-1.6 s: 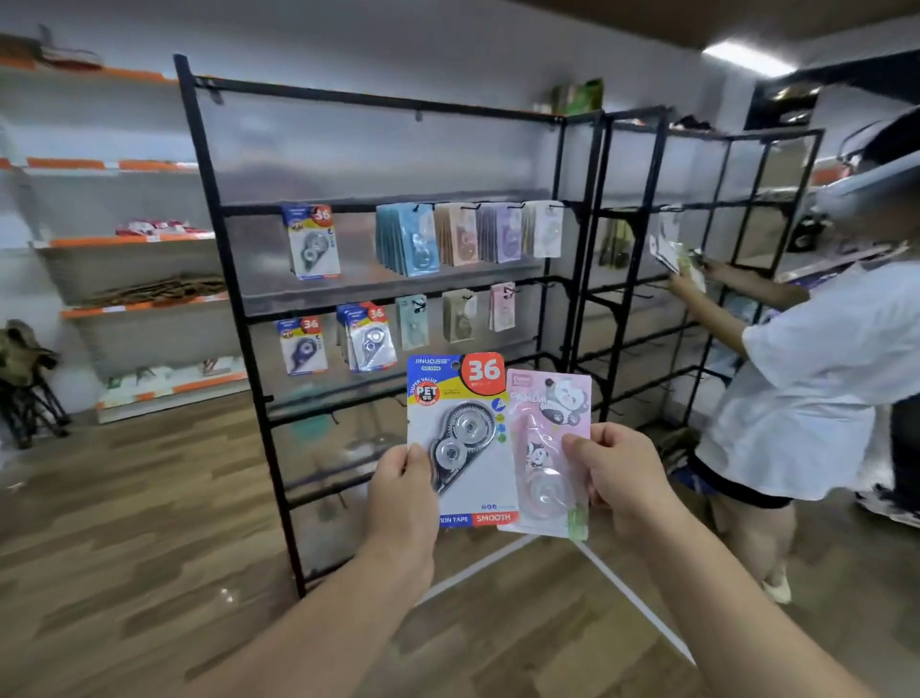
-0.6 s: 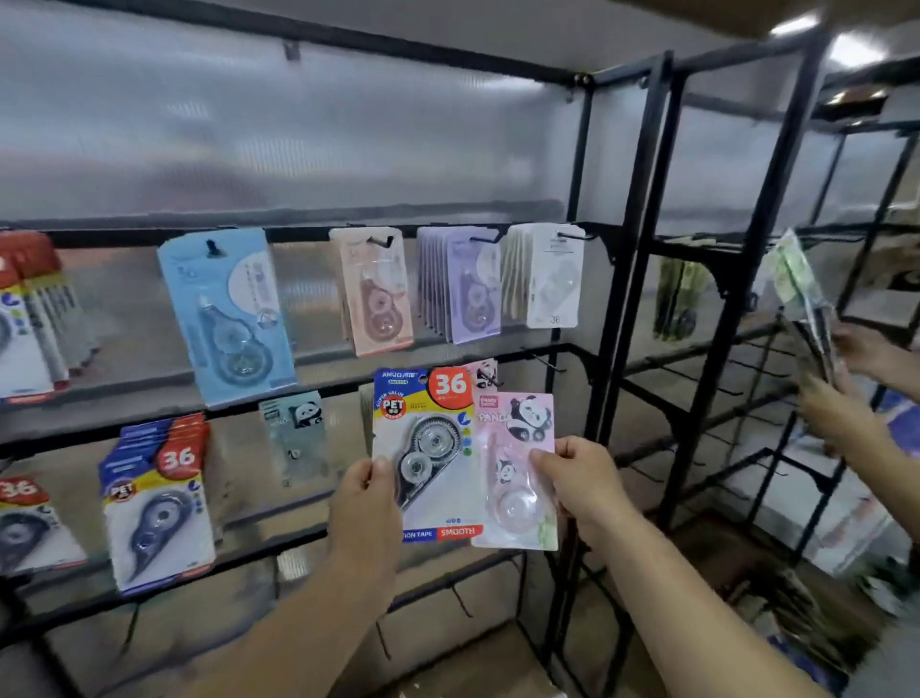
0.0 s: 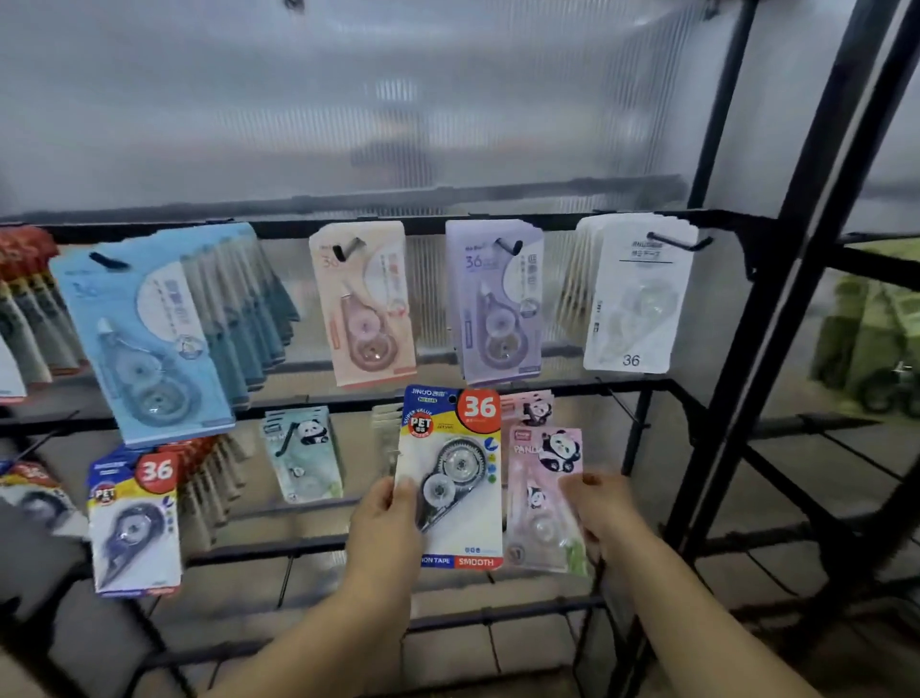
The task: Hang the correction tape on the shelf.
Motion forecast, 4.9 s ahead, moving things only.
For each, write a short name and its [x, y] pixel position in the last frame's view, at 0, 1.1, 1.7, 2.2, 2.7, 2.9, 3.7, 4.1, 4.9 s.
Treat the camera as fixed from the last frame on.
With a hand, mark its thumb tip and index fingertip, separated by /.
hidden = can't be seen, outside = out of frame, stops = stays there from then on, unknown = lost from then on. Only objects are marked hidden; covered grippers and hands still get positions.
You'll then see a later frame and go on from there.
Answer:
blue and red correction tape pack: [451, 478] [459, 468] [459, 472] [401, 501] [71, 605] outside outside outside outside
pink panda correction tape pack: [545, 498] [549, 487] [532, 443] [532, 443] [532, 443] [532, 443] hidden hidden hidden
left hand: [410, 475]/[431, 490] [417, 464]/[436, 470] [411, 468]/[431, 484] [348, 499]/[371, 514] outside outside outside outside outside
right hand: [566, 487]/[569, 495] [566, 471]/[565, 480] [572, 437]/[566, 447] [440, 455]/[432, 468] [139, 538]/[114, 554] outside [23, 602]/[19, 618] outside outside

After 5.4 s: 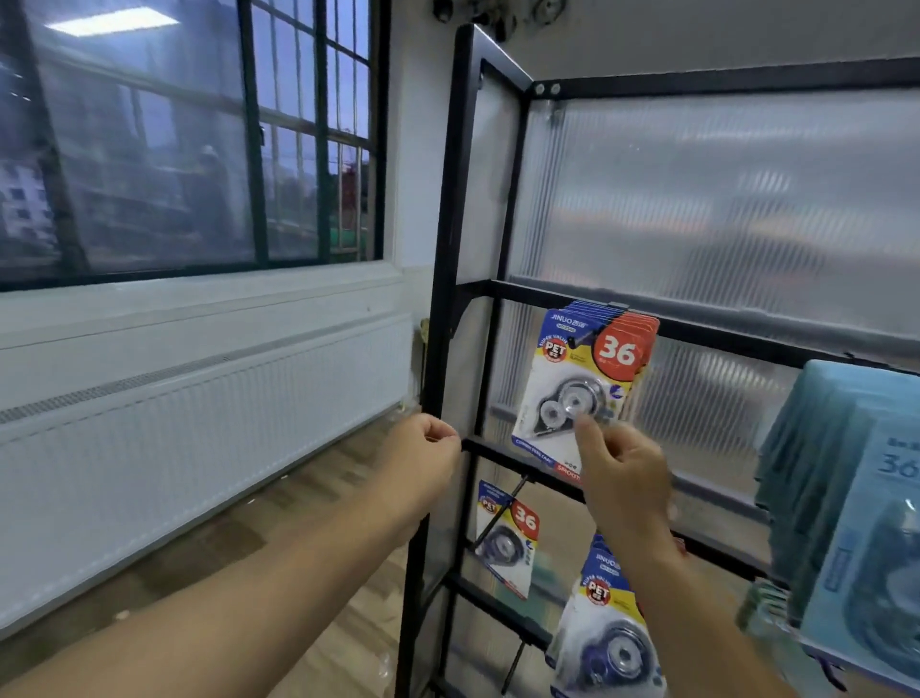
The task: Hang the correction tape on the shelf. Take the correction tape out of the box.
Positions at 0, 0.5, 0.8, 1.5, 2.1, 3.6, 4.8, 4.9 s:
left hand: [451, 436]/[463, 439] [71, 547]/[91, 543] outside unknown
right hand: [582, 413]/[594, 463] [96, 555]/[132, 580] outside outside outside outside outside outside

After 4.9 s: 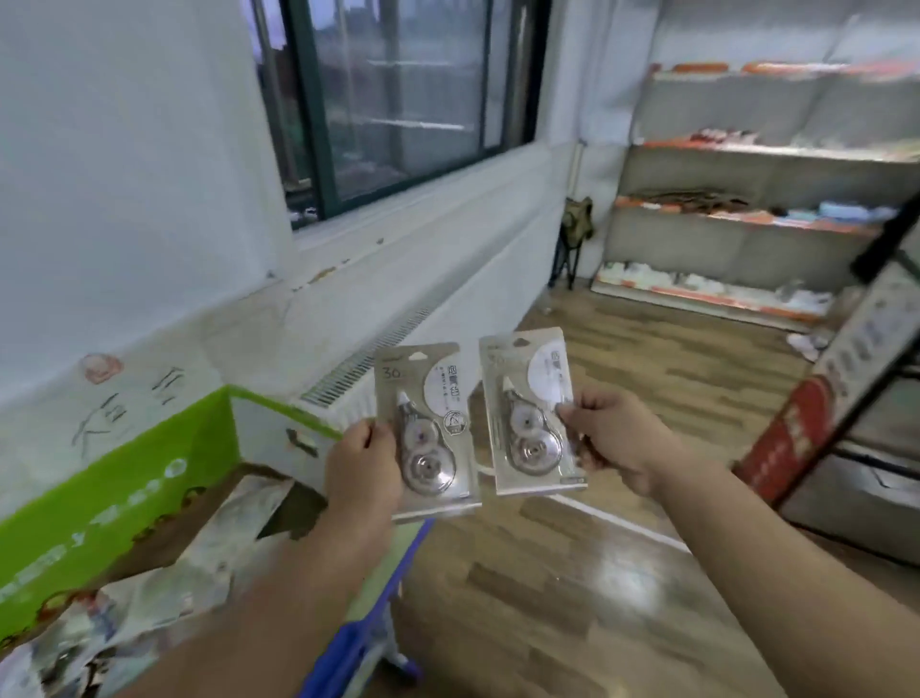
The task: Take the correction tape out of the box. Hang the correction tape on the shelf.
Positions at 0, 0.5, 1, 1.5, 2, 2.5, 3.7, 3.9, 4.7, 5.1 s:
beige correction tape pack: [428, 429] outside outside outside outside outside hidden hidden hidden hidden
beige correction tape pack: [532, 412] outside outside outside outside outside outside outside outside hidden
left hand: [380, 419]/[398, 440] outside outside outside outside outside outside outside outside outside
right hand: [554, 407]/[556, 424] outside outside outside outside outside outside outside outside outside

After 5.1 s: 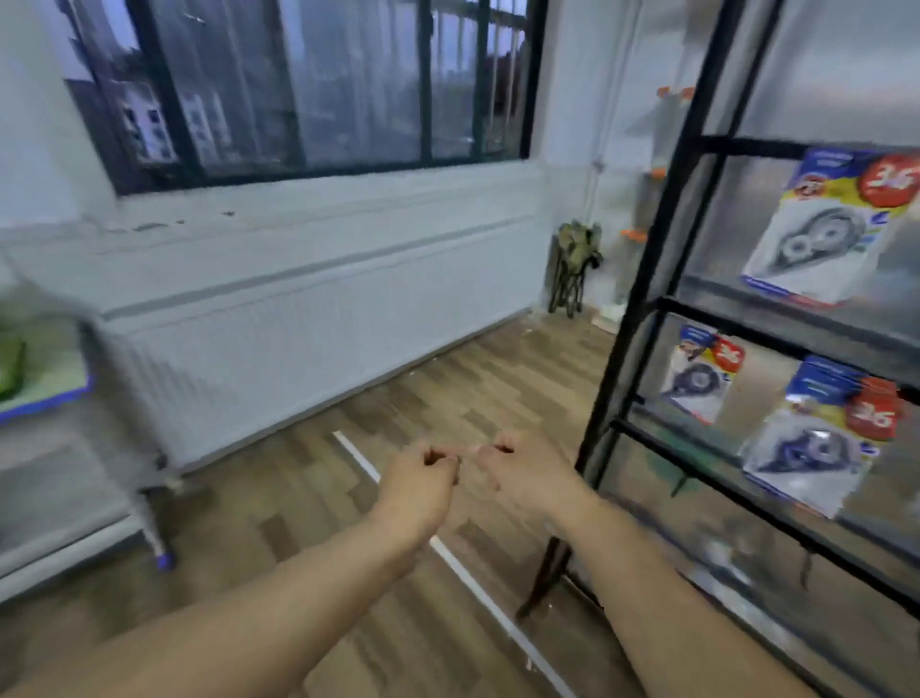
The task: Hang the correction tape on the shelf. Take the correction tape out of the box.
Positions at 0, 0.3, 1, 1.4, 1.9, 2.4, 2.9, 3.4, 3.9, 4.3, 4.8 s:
left hand: [449, 454]/[464, 461] [108, 434]/[115, 434] outside outside outside outside outside outside outside outside outside
right hand: [474, 444]/[484, 469] [132, 424]/[163, 442] outside outside outside outside outside outside outside outside [11, 289]/outside

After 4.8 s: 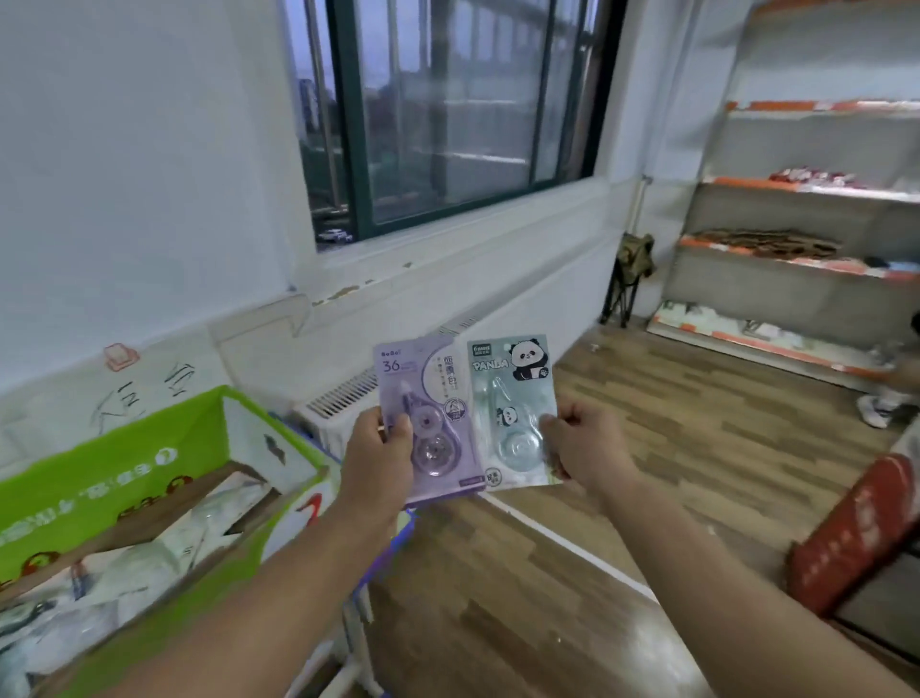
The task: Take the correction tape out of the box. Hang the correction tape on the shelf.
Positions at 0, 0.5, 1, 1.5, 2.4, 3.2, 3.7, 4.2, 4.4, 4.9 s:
purple correction tape pack: [428, 419] outside outside outside outside outside outside outside stops
mint green panda correction tape pack: [515, 412] outside outside outside hidden outside outside outside outside outside
left hand: [402, 411]/[406, 415] outside outside outside outside outside outside outside outside outside
right hand: [544, 424]/[544, 434] outside outside outside unknown

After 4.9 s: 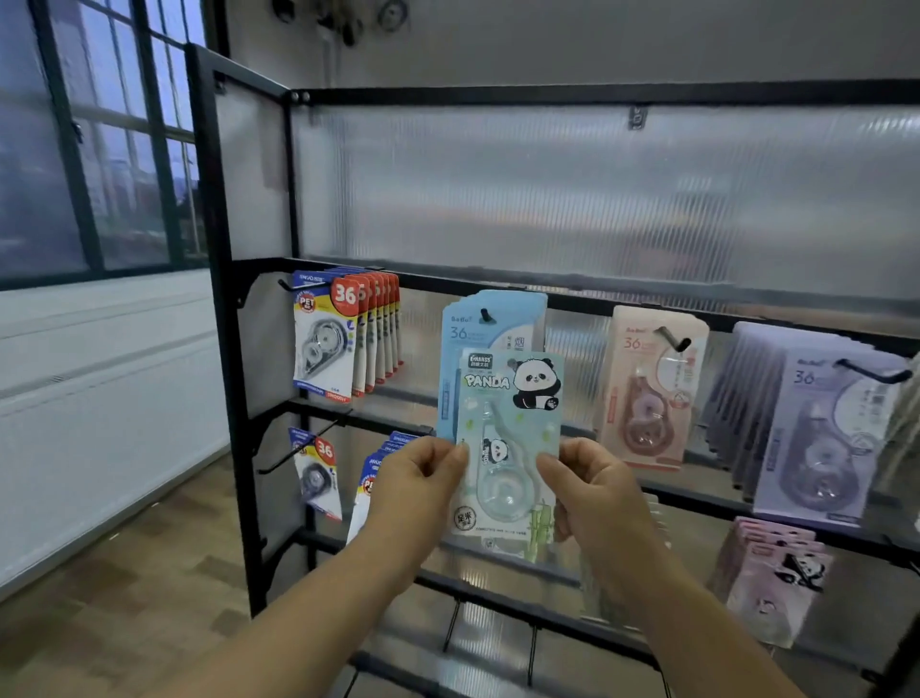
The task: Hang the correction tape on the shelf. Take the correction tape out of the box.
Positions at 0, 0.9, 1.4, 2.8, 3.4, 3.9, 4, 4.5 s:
mint green panda correction tape pack: [506, 449] [641, 676] [522, 569] [509, 553] [514, 517] [514, 517] [514, 517] hidden
left hand: [463, 445]/[474, 464] [598, 680]/[591, 694] [488, 562]/[484, 577] [476, 554]/[479, 554] [458, 585]/[466, 592] outside outside unknown
right hand: [537, 455]/[532, 466] [670, 697]/outside [547, 575]/[545, 586] [525, 548]/[528, 569] [519, 616]/[522, 637] outside outside unknown

